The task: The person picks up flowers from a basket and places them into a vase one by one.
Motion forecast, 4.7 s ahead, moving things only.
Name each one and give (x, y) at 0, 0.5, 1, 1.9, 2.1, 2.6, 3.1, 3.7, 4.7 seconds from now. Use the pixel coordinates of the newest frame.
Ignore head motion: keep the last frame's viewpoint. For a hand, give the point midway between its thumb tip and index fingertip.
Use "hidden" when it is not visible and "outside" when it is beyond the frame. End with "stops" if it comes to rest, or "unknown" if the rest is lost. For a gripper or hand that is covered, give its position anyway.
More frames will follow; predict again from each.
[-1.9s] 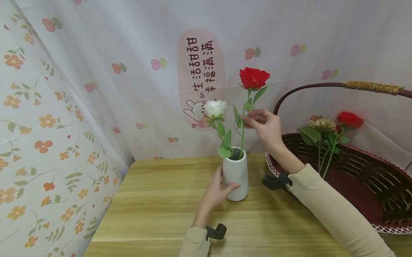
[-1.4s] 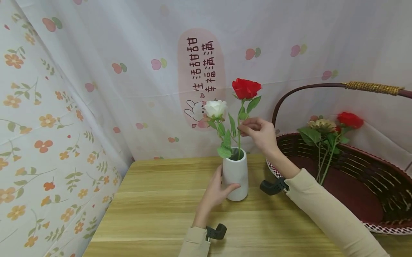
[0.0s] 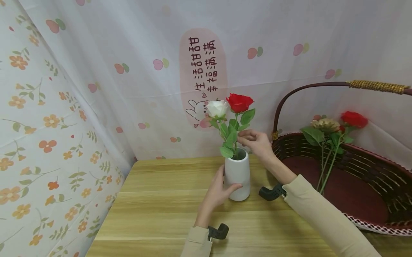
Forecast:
right hand: (240, 136) (241, 139) (247, 141) (258, 151) (262, 152) (278, 148) (304, 137) (318, 135) (345, 140)

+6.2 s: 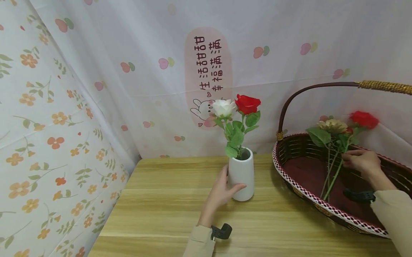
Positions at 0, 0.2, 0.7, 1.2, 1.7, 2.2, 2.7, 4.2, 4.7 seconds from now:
large red rose with long green stem: (347, 146) (348, 144) (353, 138) (358, 128) (351, 123) (337, 124) (316, 132) (303, 92) (307, 84)
right hand: (345, 155) (346, 153) (351, 144) (358, 131) (350, 127) (329, 135) (311, 143) (297, 109) (298, 97)

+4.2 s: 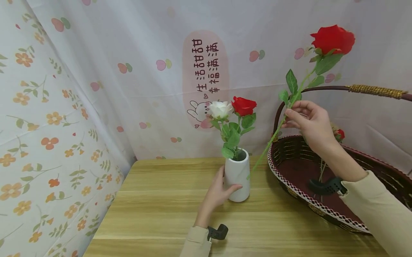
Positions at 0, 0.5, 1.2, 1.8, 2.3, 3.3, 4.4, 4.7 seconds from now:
large red rose with long green stem: (298, 94) (301, 87) (280, 102) (270, 110) (263, 114) (251, 119) stops
right hand: (292, 111) (293, 100) (273, 117) (263, 126) (256, 132) (246, 143) (252, 148) (259, 151)

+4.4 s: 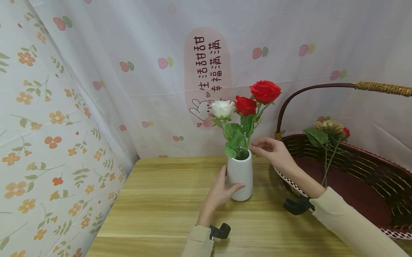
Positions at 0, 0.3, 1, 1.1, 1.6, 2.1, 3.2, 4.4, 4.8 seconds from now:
right hand: (255, 147) (262, 150) (295, 145) (300, 144) (324, 138) (340, 140) (340, 155) (333, 154) (343, 150)

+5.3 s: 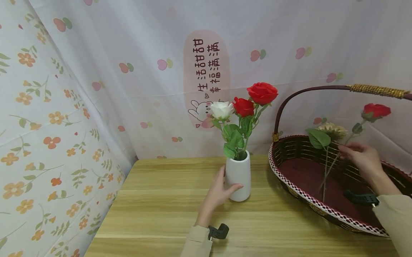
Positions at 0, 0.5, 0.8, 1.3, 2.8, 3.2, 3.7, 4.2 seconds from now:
red rose with thin dark stem: (348, 140) (342, 130) (340, 125) (334, 120) (297, 128) (300, 119) (303, 104) (305, 97)
right hand: (343, 147) (341, 135) (339, 130) (334, 123) (294, 137) (296, 130) (298, 115) (299, 105)

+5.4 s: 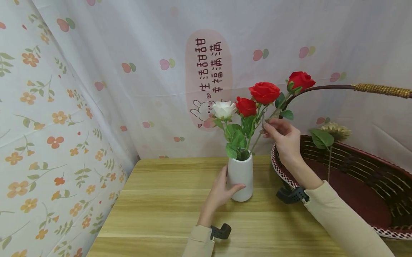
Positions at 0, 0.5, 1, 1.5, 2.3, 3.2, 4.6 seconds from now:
red rose with thin dark stem: (272, 116) (267, 121) (262, 125) stops
right hand: (270, 124) (262, 134) (257, 139) (258, 141) (271, 143) (316, 132) (337, 150)

